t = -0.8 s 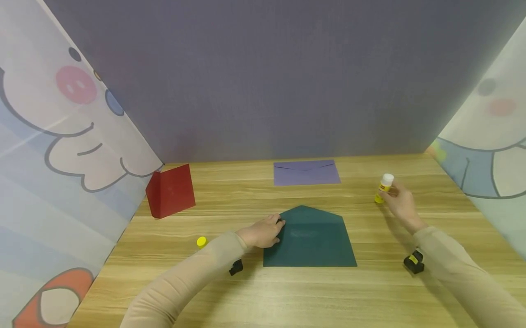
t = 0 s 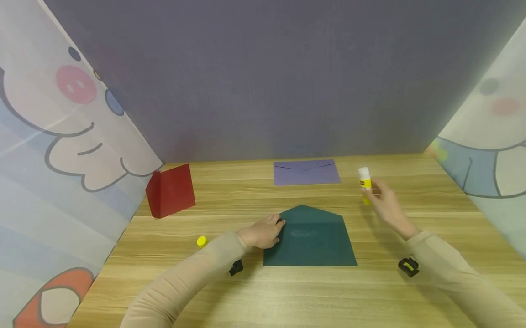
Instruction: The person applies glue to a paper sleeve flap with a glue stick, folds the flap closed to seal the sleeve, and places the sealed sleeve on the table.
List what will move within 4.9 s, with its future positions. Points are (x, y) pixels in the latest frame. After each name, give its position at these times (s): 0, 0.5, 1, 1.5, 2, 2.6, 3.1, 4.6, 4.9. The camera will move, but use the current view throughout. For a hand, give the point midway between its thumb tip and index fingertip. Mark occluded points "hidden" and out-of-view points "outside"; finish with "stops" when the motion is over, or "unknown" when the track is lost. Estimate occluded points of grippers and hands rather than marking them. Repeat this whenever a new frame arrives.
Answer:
yellow glue stick: (366, 185) (348, 191) (337, 201) (322, 211) (305, 221) (297, 225) (297, 225) (316, 225) (303, 225)
right hand: (371, 185) (353, 194) (340, 202) (321, 213) (302, 225) (294, 231) (295, 231) (314, 230) (301, 231)

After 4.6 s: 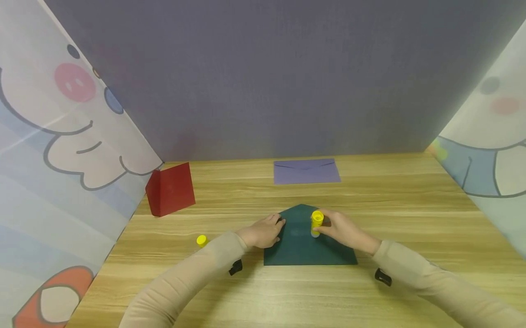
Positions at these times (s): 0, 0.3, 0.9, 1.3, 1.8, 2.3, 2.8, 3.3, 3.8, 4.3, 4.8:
yellow glue stick: (316, 224) (303, 224) (296, 223) (303, 223) (319, 222) (326, 223) (331, 229) (331, 227) (336, 217) (355, 202) (368, 195)
right hand: (314, 230) (301, 230) (293, 230) (300, 228) (317, 226) (326, 229) (338, 231) (341, 227) (342, 221) (358, 205) (374, 196)

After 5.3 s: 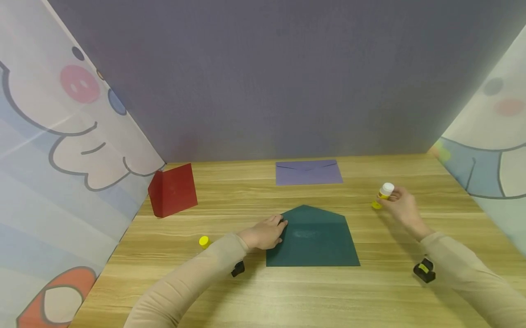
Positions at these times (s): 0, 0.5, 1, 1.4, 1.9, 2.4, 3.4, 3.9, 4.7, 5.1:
right hand: (389, 196) (394, 196) (393, 197) (397, 194) (397, 191) (352, 209) (336, 229) (335, 228) (332, 238) (333, 241)

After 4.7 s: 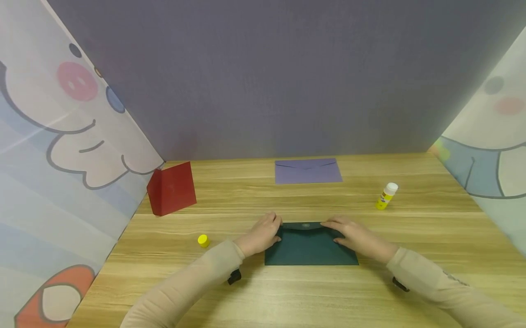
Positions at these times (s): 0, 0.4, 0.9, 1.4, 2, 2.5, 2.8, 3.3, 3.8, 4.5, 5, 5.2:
right hand: (331, 237) (331, 240) (331, 242) (325, 240) (300, 248) (303, 249) (314, 248) (324, 248) (314, 250) (293, 252) (304, 252) (311, 251)

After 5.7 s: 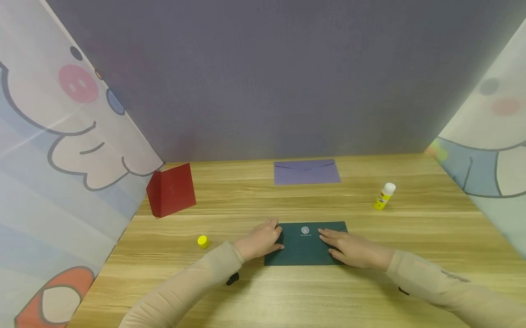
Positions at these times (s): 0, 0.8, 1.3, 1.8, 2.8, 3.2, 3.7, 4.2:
dark green envelope: (309, 243) (309, 244) (309, 243) (309, 243) (309, 226) (308, 205) (307, 188) (306, 180)
left hand: (282, 245) (278, 243) (269, 238) (265, 239) (265, 225) (268, 202) (270, 188) (273, 180)
right hand: (326, 249) (335, 241) (351, 238) (356, 236) (357, 216) (355, 197) (351, 179) (348, 170)

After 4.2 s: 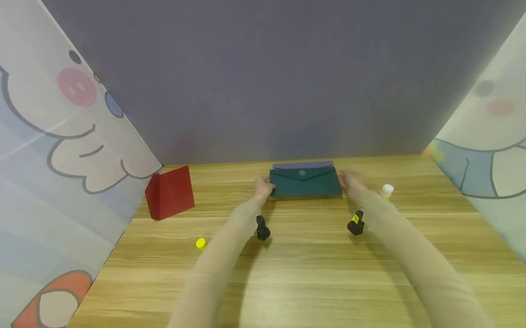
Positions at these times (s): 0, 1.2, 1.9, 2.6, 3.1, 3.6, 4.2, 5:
left hand: (272, 181) (272, 181) (271, 179) (238, 176) (204, 178) (163, 185) (144, 205) (144, 219)
right hand: (346, 171) (340, 169) (335, 174) (328, 191) (331, 202) (336, 215) (343, 223) (345, 226)

